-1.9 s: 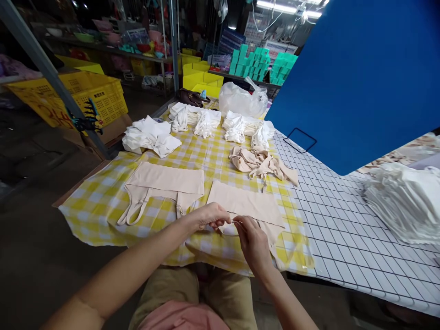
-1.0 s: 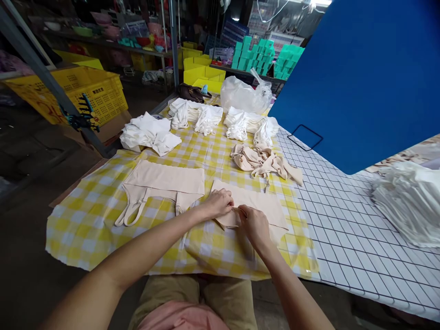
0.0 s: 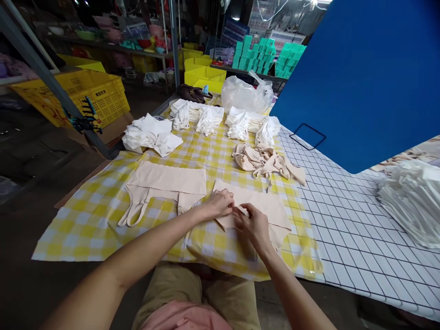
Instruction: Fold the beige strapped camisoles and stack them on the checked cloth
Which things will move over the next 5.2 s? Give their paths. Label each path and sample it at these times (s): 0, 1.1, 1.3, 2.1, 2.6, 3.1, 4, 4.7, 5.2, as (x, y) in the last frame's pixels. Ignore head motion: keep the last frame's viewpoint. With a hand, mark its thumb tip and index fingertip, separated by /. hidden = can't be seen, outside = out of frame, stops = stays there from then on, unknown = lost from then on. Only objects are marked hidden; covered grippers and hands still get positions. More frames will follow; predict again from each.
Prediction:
beige strapped camisole: (252, 205) (251, 213) (249, 210) (253, 237) (256, 239) (172, 261) (162, 178) (168, 185) (168, 185)
beige strapped camisole: hidden hidden hidden hidden hidden hidden hidden (248, 154) (236, 186)
left hand: (231, 208)/(231, 210) (220, 187)/(216, 183) (218, 189)/(217, 187) (201, 229)/(208, 236) (201, 232)/(216, 236) (108, 197)/(120, 199) (141, 163)/(141, 166) (152, 170)/(153, 162) (224, 208)/(236, 182)
right hand: (237, 209)/(238, 209) (288, 203)/(289, 206) (278, 201)/(285, 206) (297, 264)/(289, 262) (301, 267)/(288, 262) (259, 250)/(251, 257) (202, 171)/(202, 176) (245, 161)/(248, 154) (243, 201)/(246, 212)

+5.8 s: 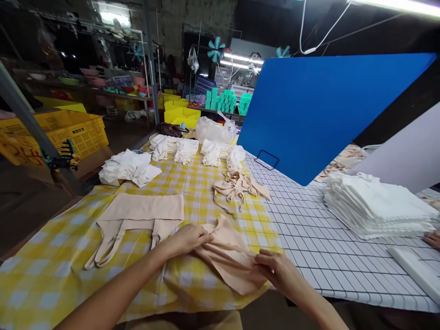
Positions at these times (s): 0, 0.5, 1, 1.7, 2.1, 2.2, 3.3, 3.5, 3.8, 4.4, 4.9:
beige strapped camisole: (231, 255) (234, 249) (227, 250) (240, 250) (270, 260) (250, 244) (232, 231) (228, 237) (224, 243) (232, 250) (252, 222)
left hand: (213, 238)/(206, 247) (207, 240)/(208, 246) (215, 228)/(208, 228) (194, 205)/(188, 209) (199, 214)/(193, 213) (209, 202)/(205, 206) (199, 217)/(198, 218) (195, 216)/(193, 217) (195, 222)/(193, 222) (210, 209)/(209, 200) (212, 230)/(213, 229)
right hand: (254, 261)/(262, 277) (246, 255)/(245, 248) (263, 242)/(257, 238) (295, 253)/(310, 271) unknown

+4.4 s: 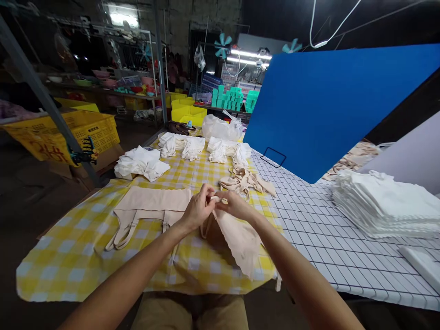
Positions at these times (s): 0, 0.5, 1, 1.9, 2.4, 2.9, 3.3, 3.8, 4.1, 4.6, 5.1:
beige strapped camisole: (237, 238) (256, 211) (304, 238) (230, 235) (229, 235) (227, 232) (230, 227) (229, 228) (229, 225) (230, 225) (226, 221)
left hand: (216, 201)/(215, 193) (218, 219)/(220, 219) (207, 194)/(210, 195) (201, 217)/(200, 217) (195, 213)/(196, 218) (197, 210)/(194, 214) (193, 208)/(195, 209) unknown
right hand: (215, 204)/(213, 205) (286, 170)/(286, 176) unknown

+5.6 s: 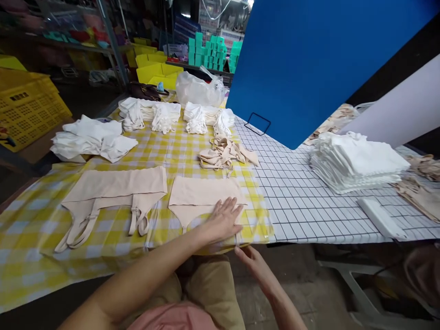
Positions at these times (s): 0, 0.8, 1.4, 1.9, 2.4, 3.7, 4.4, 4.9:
left hand: (239, 226)/(241, 205) (245, 235)/(245, 212) (253, 235)/(252, 240) (229, 214)/(231, 219) (230, 209)/(233, 211) (224, 200)/(226, 202) (224, 202)/(226, 203) (217, 209)/(228, 206)
right hand: (236, 251)/(232, 253) (282, 300)/(271, 290) (250, 238)/(252, 250) (235, 217)/(237, 227) (233, 208)/(235, 215) (231, 200)/(231, 205) (228, 201)/(229, 202) (249, 244)/(251, 237)

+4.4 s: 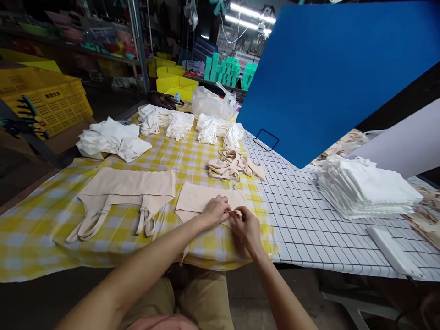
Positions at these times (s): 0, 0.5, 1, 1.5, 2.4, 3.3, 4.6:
left hand: (229, 212)/(230, 214) (222, 219)/(232, 217) (189, 228)/(197, 213) (190, 234)/(198, 215) (217, 232)/(217, 242) (206, 208)/(210, 209) (200, 208)/(202, 209)
right hand: (233, 212)/(234, 213) (252, 259)/(254, 252) (176, 266)/(171, 267) (211, 294)/(208, 299) (222, 229)/(215, 219) (213, 203)/(215, 213) (203, 204)/(202, 209)

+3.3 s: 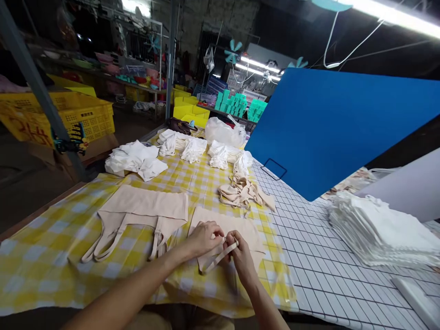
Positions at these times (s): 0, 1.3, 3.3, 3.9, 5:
beige strapped camisole: (228, 229) (227, 232) (228, 230) (231, 252) (172, 285)
left hand: (219, 237)/(223, 239) (212, 236)/(213, 237) (201, 202)/(201, 205) (181, 253)/(196, 255) (74, 242)/(82, 241)
right hand: (228, 234)/(229, 244) (216, 232)/(215, 238) (255, 224)/(259, 225) (273, 278)/(269, 281) (254, 279)/(245, 278)

